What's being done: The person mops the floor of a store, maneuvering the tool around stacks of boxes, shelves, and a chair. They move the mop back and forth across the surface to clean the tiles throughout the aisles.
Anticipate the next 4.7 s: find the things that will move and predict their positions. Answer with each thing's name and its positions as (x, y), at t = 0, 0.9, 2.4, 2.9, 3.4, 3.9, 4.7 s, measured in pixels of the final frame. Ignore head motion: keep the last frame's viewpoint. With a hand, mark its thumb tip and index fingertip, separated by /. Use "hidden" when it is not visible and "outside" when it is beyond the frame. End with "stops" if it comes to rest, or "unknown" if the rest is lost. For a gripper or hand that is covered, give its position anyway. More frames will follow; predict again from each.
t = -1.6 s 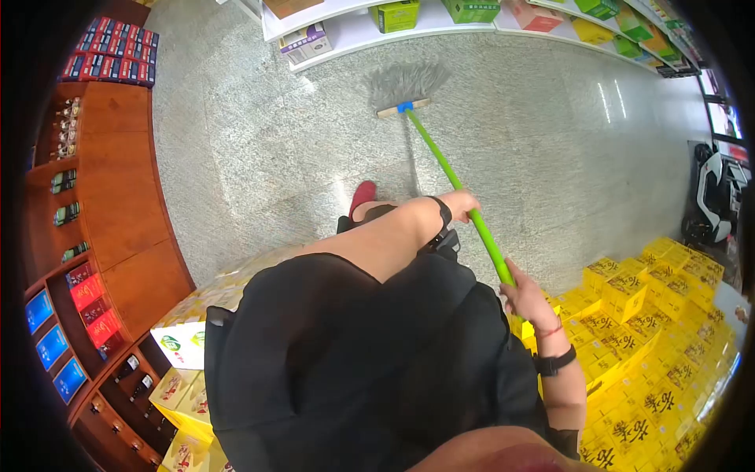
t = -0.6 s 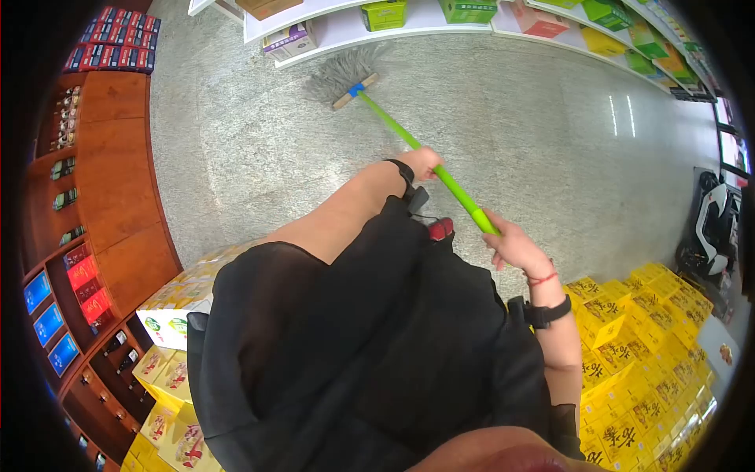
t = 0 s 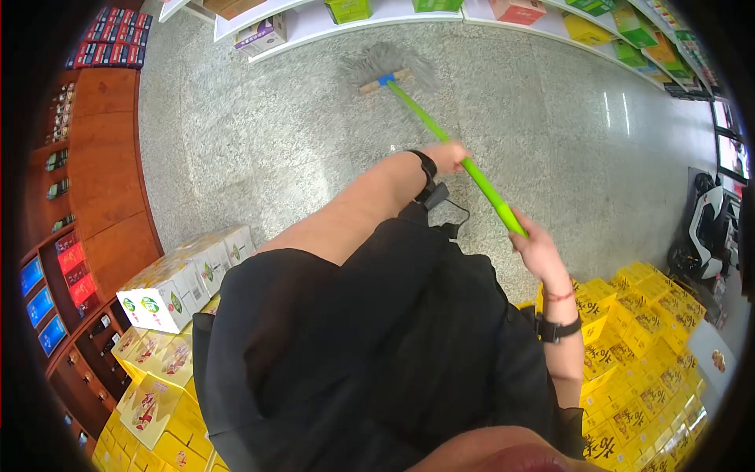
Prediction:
gray string mop with green handle: (431, 124) (533, 137) (592, 188) (520, 133) (530, 117) (623, 166) (624, 91)
left hand: (470, 153)/(466, 161) (551, 178)/(547, 185) (616, 216)/(605, 220) (535, 139)/(533, 144) (541, 124)/(542, 131) (635, 187)/(627, 192) (620, 102)/(621, 109)
right hand: (513, 237)/(516, 213) (600, 246)/(598, 226) (653, 257)/(650, 240) (598, 178)/(587, 160) (613, 156)/(601, 140) (675, 229)/(672, 215) (662, 138)/(655, 127)

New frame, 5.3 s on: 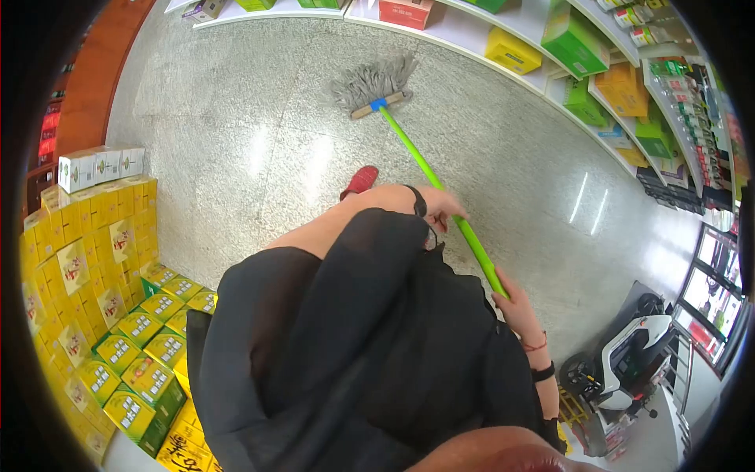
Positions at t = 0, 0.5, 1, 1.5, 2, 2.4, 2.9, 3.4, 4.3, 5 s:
gray string mop with green handle: (421, 160) (466, 187) (462, 98) (530, 193) (530, 206) (431, 150) (477, 203) (543, 259) (453, 292) (588, 242)
left hand: (466, 216)/(448, 220) (500, 224)/(484, 228) (484, 124)/(480, 135) (553, 232)/(542, 236) (558, 231)/(548, 237) (456, 151)/(453, 162) (514, 198)/(510, 207) (588, 246)/(576, 250) (481, 261)/(484, 267) (606, 257)/(599, 261)
right hand: (496, 297)/(498, 273) (538, 298)/(539, 275) (528, 179)/(524, 161) (581, 293)/(581, 273) (595, 289)/(593, 267) (520, 197)/(508, 174) (580, 236)/(567, 218) (637, 268)/(627, 258) (550, 290)/(535, 278) (636, 303)/(635, 288)

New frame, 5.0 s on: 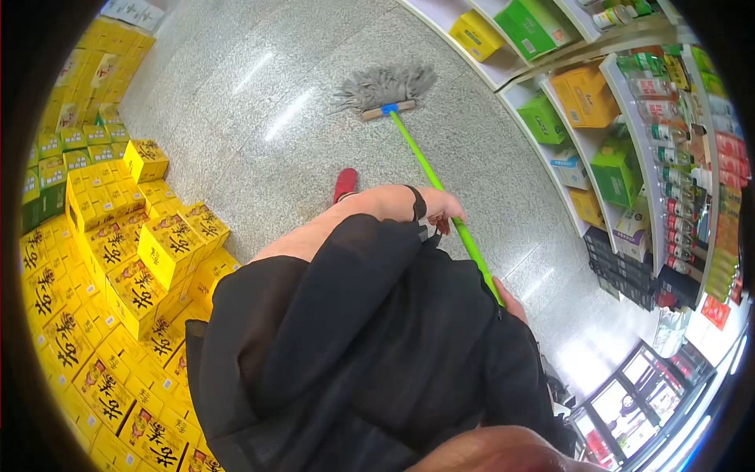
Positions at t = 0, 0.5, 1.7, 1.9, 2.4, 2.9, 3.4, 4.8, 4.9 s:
gray string mop with green handle: (428, 169) (442, 64) (521, 232) (531, 201) (547, 158) (551, 234) (546, 304) (565, 319) (559, 328)
left hand: (465, 221)/(454, 227) (466, 107)/(461, 116) (527, 277)/(515, 277) (536, 243)/(526, 248) (546, 189)/(538, 196) (553, 267)/(542, 268) (542, 338)/(527, 333) (561, 339)/(551, 337) (555, 352)/(545, 348)
right hand: (490, 303)/(496, 278) (490, 149)/(491, 134) (540, 341)/(546, 322) (553, 302)/(556, 284) (568, 248)/(568, 233) (568, 327)/(571, 310) (549, 389)/(555, 375) (563, 384)/(567, 372) (556, 394)/(561, 383)

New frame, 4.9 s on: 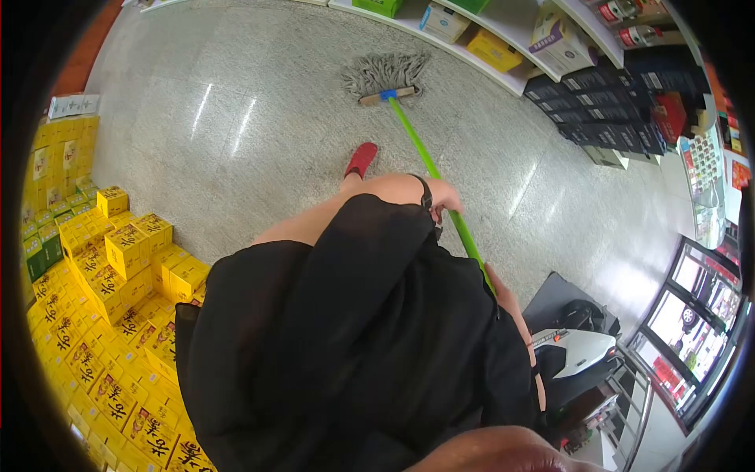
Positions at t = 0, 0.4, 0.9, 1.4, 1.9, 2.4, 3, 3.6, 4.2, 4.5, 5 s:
gray string mop with green handle: (427, 159) (451, 185) (446, 84) (468, 142) (499, 252) (527, 208) (548, 179) (557, 268) (574, 263) (583, 217) (575, 245)
left hand: (463, 213)/(445, 213) (480, 233)/(462, 236) (467, 109)/(460, 120) (494, 187)/(481, 192) (514, 301)/(493, 294) (537, 233)/(526, 237) (550, 198)/(541, 207) (560, 301)/(548, 299) (574, 286)/(562, 285) (579, 232)/(570, 237) (577, 276)/(568, 252)
right hand: (482, 291)/(489, 265) (504, 313)/(511, 289) (495, 160)/(492, 148) (518, 253)/(520, 231) (515, 362)/(524, 344) (550, 294)/(552, 278) (570, 260)/(569, 243) (565, 353)/(570, 338) (580, 341)/(584, 327) (597, 286)/(596, 272) (589, 321)/(589, 307)

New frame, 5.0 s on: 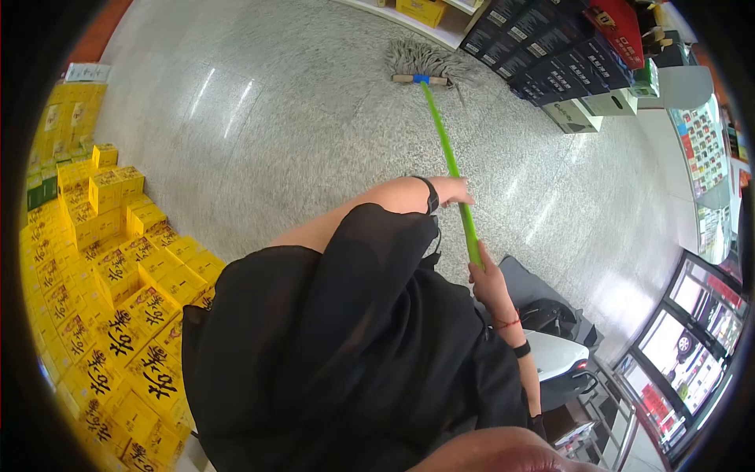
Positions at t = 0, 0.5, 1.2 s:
gray string mop with green handle: (446, 146) (426, 237) (289, 129)
left hand: (472, 207)/(461, 177) (470, 281)/(467, 275) (336, 135)/(331, 135)
right hand: (474, 266)/(480, 246) (500, 355)/(503, 330) (349, 183)/(348, 160)

